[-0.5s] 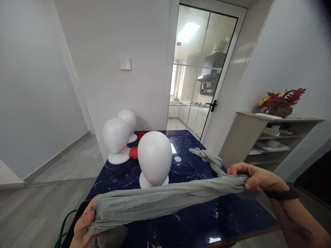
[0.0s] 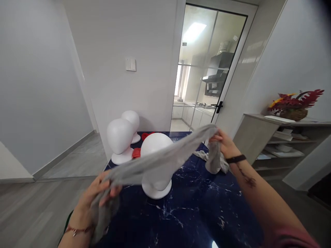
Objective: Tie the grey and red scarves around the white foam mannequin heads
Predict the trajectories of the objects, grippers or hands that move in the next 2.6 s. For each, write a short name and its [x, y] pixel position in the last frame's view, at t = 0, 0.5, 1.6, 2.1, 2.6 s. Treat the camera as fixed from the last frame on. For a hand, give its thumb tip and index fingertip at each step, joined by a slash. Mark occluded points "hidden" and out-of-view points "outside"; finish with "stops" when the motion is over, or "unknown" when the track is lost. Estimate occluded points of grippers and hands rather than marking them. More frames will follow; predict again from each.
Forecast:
grey scarf: [168, 158] [192, 166] [167, 212] [159, 206] [159, 210]
left hand: [111, 183]/[111, 190] [129, 163]/[132, 157] [154, 195]/[156, 193] unknown
right hand: [212, 126]/[215, 133] [185, 149]/[182, 146] [161, 216]/[157, 203] [150, 217]/[146, 218] [152, 210]/[146, 216]

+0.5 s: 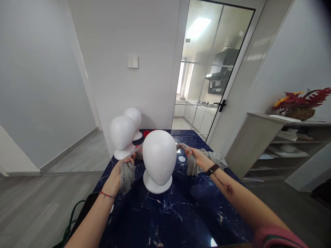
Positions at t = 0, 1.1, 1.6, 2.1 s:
grey scarf: [192, 163] [167, 206] [160, 199] [160, 202]
left hand: [131, 158]/[134, 153] [155, 190]/[157, 188] unknown
right hand: [186, 146]/[183, 144] [161, 208]/[158, 196] [151, 208]/[147, 210] [153, 203]/[147, 207]

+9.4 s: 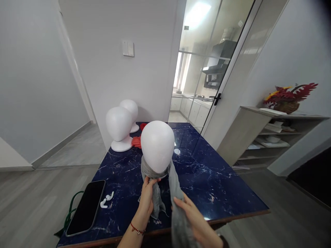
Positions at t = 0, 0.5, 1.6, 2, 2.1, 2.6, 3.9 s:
grey scarf: [168, 180] [159, 188] [155, 190] [153, 190] [153, 188] [156, 180] [156, 183]
left hand: [157, 179]/[155, 173] [148, 199]/[145, 183] [155, 205]/[160, 203] [138, 197]/[141, 190] [135, 194]/[137, 188] [159, 188]/[159, 183] [152, 188]/[151, 185]
right hand: [176, 197]/[173, 191] [160, 191]/[157, 196] [155, 193]/[153, 191] [156, 195]/[155, 189] [158, 191]/[158, 189] [158, 199]/[159, 183] [160, 184]/[160, 184]

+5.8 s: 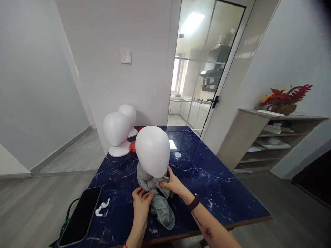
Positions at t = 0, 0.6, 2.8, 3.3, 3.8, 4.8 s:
grey scarf: [155, 189] [156, 188] [184, 133] stops
white foam mannequin head: [153, 152] [153, 153] hidden hidden [187, 118] [187, 118]
coral red scarf: [132, 147] [132, 147] [132, 147] [132, 147] [132, 147] [156, 153]
left hand: [153, 190]/[142, 188] [150, 185]/[147, 183] [185, 174]/[187, 163] [185, 173]/[187, 164] [182, 166]/[185, 164] [126, 147]/[114, 143]
right hand: [162, 184]/[164, 164] [163, 194]/[161, 188] unknown

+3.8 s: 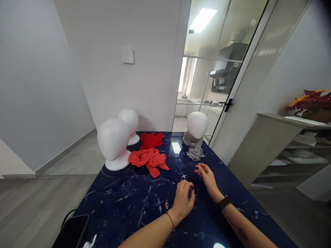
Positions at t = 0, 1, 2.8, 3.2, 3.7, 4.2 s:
white foam mannequin head: [114, 143] [114, 143] [151, 168] [150, 182] stops
coral red scarf: [149, 160] [162, 171] [193, 182] [210, 223] [193, 230] [179, 220]
left hand: [192, 193]/[196, 190] [124, 160]/[111, 155] [158, 188]/[142, 178] [179, 238]/[160, 205] outside outside/[155, 246]
right hand: [199, 165]/[198, 164] [162, 179]/[160, 173] [212, 171]/[205, 168] [201, 182]/[194, 175] [253, 135]/[247, 139] [252, 184]/[246, 180]

